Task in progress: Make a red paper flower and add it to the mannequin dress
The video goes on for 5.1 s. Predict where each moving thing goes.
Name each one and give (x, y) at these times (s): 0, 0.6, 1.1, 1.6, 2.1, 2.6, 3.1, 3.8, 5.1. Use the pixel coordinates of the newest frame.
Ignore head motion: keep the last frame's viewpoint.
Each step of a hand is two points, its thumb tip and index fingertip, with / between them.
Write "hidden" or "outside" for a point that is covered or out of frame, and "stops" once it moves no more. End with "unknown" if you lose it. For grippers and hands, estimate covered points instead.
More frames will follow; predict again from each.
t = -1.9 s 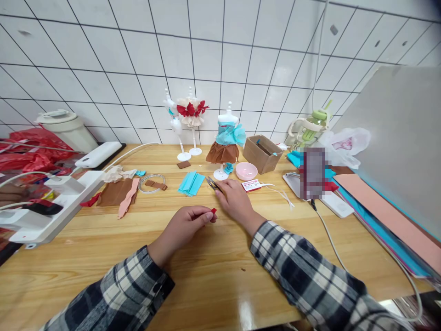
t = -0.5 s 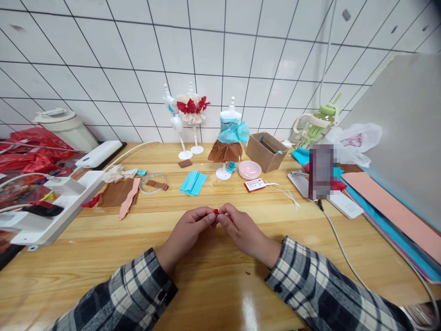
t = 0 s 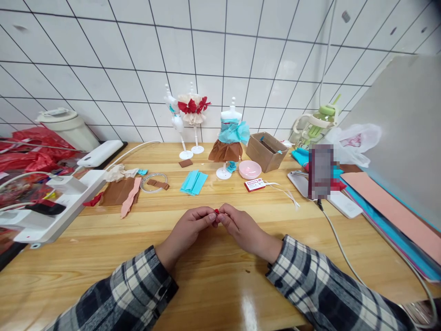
small metal thread snips: (227, 207) (233, 203) (239, 204) (247, 206) (256, 208) stops
left hand: (217, 217)/(219, 223) (218, 213)/(219, 207) (218, 218)/(223, 206) (221, 215)/(219, 212) (214, 206)/(211, 208) (220, 214)/(215, 203) (222, 220)/(215, 201) (221, 221)/(216, 207) (220, 217)/(214, 198)
right hand: (219, 217)/(219, 223) (228, 207)/(228, 206) (224, 210)/(224, 208) (222, 211)/(222, 211) (221, 215)/(221, 216) (220, 214)/(222, 214) (221, 214)/(221, 203) (227, 213)/(223, 199) (223, 211)/(222, 209)

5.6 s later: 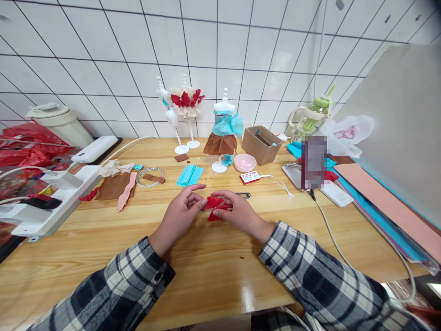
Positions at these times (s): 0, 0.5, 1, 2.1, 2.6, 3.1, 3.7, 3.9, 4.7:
red crepe paper piece: (216, 206) (211, 201) (197, 197) (200, 192) stops
small metal thread snips: (243, 195) (243, 195) (230, 194) (210, 188) (214, 191) stops
left hand: (208, 200)/(204, 186) (212, 206)/(210, 204) (202, 199)/(202, 194) stops
right hand: (213, 213)/(211, 197) (214, 205)/(218, 198) (228, 196)/(227, 191) (218, 201)/(218, 208) (218, 199)/(217, 211) stops

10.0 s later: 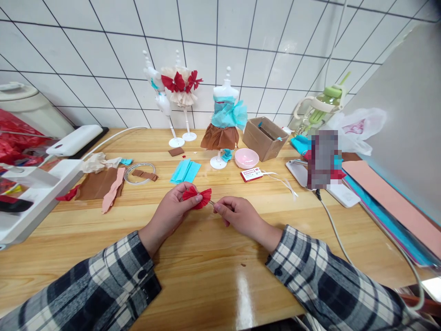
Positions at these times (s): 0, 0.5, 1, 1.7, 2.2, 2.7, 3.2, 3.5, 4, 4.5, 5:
red crepe paper piece: (198, 197) (198, 198) (198, 198) (197, 197) (199, 199) (199, 199) (196, 196) (207, 205) (217, 212) (214, 212) (205, 204)
small metal thread snips: (213, 203) (213, 203) (213, 204) (213, 204) (214, 205) (214, 206) (229, 197) (229, 196) (228, 198) (230, 199) (227, 192)
left hand: (203, 197)/(195, 192) (204, 198)/(196, 193) (204, 198)/(197, 194) (202, 197)/(197, 194) (204, 199)/(199, 194) (205, 199)/(198, 194) (202, 196)/(195, 193) (215, 206)/(205, 200) (219, 215)/(217, 212) (217, 215)/(216, 214) (209, 206)/(207, 207)
right hand: (214, 206)/(215, 215) (215, 206)/(215, 215) (215, 206)/(215, 217) (215, 205)/(216, 217) (215, 206)/(216, 219) (215, 207)/(217, 219) (217, 204)/(221, 209) (217, 204)/(218, 207) (223, 207)/(227, 211) (222, 204)/(221, 201) (231, 191)/(225, 199)

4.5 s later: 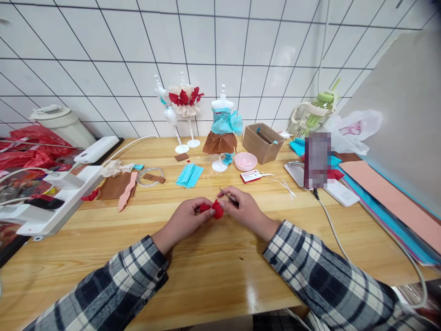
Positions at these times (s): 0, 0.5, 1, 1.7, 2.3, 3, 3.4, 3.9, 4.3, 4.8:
red crepe paper piece: (214, 210) (206, 201) stops
small metal thread snips: (229, 198) (225, 191) (222, 193) (217, 203) stops
left hand: (217, 211)/(216, 212) (209, 203)/(208, 205) (208, 201)/(205, 206) (207, 199)/(205, 202) stops
right hand: (221, 202)/(220, 199) (229, 189)/(224, 198) (226, 192)/(223, 201) (221, 198)/(222, 214) (222, 197)/(224, 212) (220, 200)/(223, 214) stops

